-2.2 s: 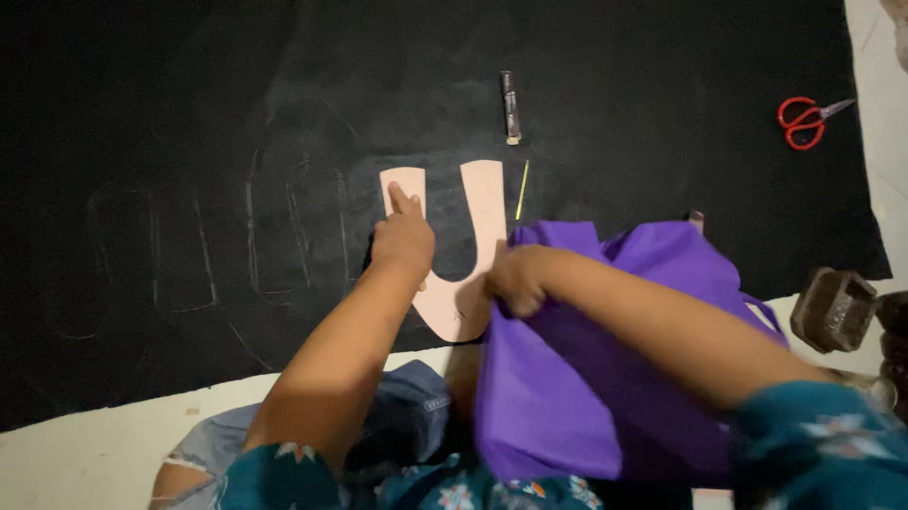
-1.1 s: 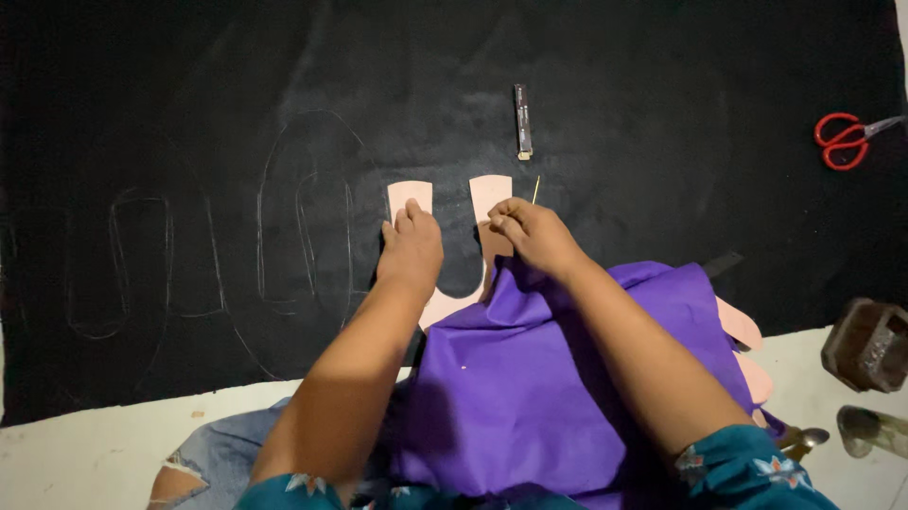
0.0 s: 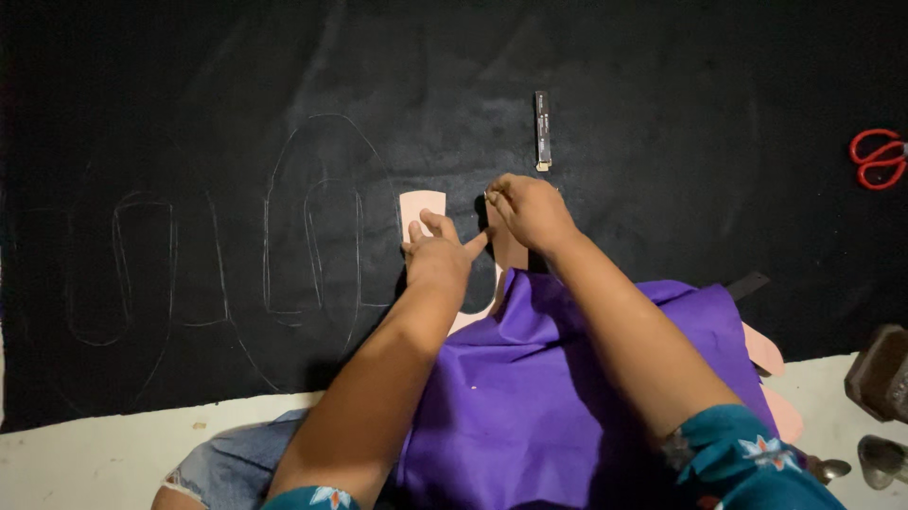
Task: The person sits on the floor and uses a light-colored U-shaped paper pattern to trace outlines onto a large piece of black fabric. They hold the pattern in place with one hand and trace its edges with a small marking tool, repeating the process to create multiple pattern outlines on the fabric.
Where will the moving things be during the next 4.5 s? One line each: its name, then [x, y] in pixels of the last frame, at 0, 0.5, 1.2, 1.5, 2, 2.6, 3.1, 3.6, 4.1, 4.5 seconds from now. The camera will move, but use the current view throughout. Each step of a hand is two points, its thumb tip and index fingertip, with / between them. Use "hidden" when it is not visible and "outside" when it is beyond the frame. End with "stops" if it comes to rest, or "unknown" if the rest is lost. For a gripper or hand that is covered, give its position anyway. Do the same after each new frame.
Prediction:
purple fabric bag: [579, 402] [579, 402] [579, 402] [579, 402] [579, 402] [579, 402] [579, 402] [590, 415] [583, 428] [611, 435]
thin gold marking pen: [491, 194] [499, 186] [531, 187] [532, 182] [515, 183] [536, 188] [537, 198] [499, 308] [511, 331] hidden
left hand: [450, 278]/[487, 227] [447, 279]/[489, 226] [443, 280]/[492, 221] [446, 275]/[493, 222] [448, 278]/[492, 223] [445, 277]/[494, 221] [444, 283]/[492, 221] [449, 268]/[492, 222] [432, 268]/[482, 219] [433, 273]/[481, 218]
right hand: [490, 194]/[491, 189] [503, 189]/[502, 182] [536, 191]/[535, 182] [532, 186]/[533, 178] [519, 185]/[517, 180] [540, 193]/[539, 182] [538, 202]/[538, 194] [506, 321]/[497, 292] [505, 357]/[512, 332] [584, 364]/[581, 340]

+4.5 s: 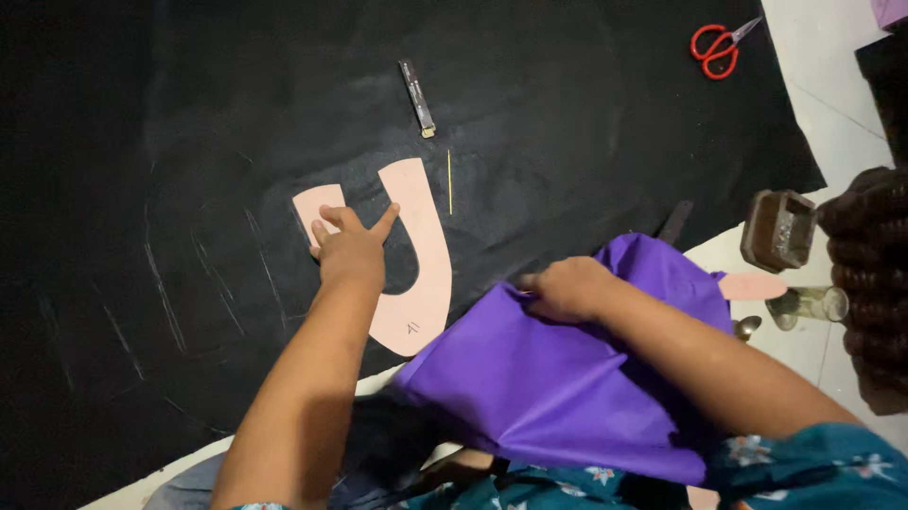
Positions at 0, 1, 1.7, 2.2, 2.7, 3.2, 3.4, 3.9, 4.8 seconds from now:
purple fabric bag: [575, 366] outside hidden hidden hidden hidden hidden hidden [691, 450]
thin gold marking pen: hidden hidden [482, 223] [435, 174] [434, 175] [439, 201] [445, 219] [456, 283] [447, 353]
left hand: [363, 270]/[393, 202] [344, 284]/[384, 207] [376, 312]/[393, 206] [360, 294]/[398, 212] [362, 290]/[400, 212] [362, 288]/[400, 211] [367, 299]/[400, 212] [361, 284]/[401, 205] [359, 276]/[406, 205]
right hand: [529, 310]/[522, 289] outside [496, 222]/[491, 220] [444, 177]/[439, 172] [441, 184]/[435, 177] [445, 210]/[442, 202] [452, 229]/[446, 220] [467, 296]/[457, 287] [475, 376]/[447, 363]

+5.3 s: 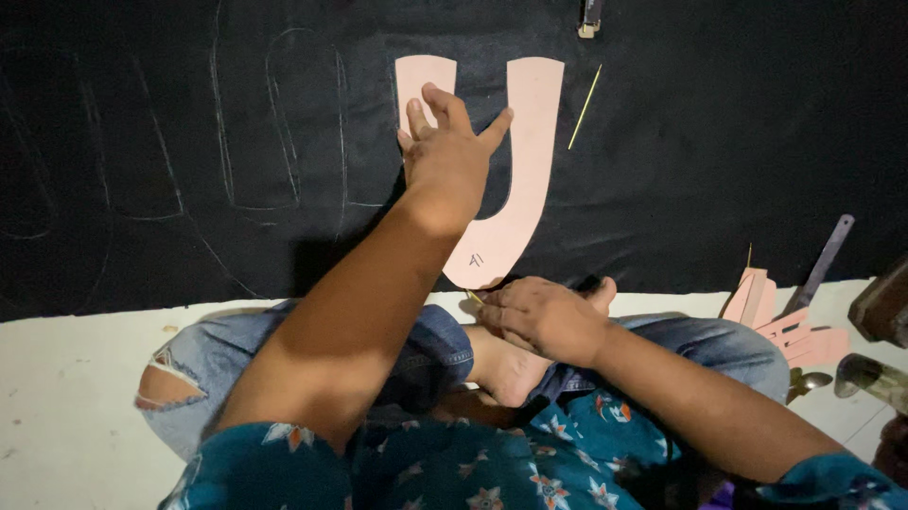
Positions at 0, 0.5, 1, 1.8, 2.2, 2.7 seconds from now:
thin gold marking pen: [475, 297] [466, 294] [474, 293] [524, 257] [472, 286] hidden
left hand: [443, 181]/[507, 110] [455, 225]/[448, 184] [453, 227]/[440, 183] [471, 267]/[445, 179] [464, 244]/[451, 180] [450, 218]/[443, 175]
right hand: [503, 333]/[475, 308] [494, 327]/[468, 303] [504, 328]/[478, 303] [540, 285]/[525, 264] [487, 307]/[477, 291] [464, 288]/[456, 275]

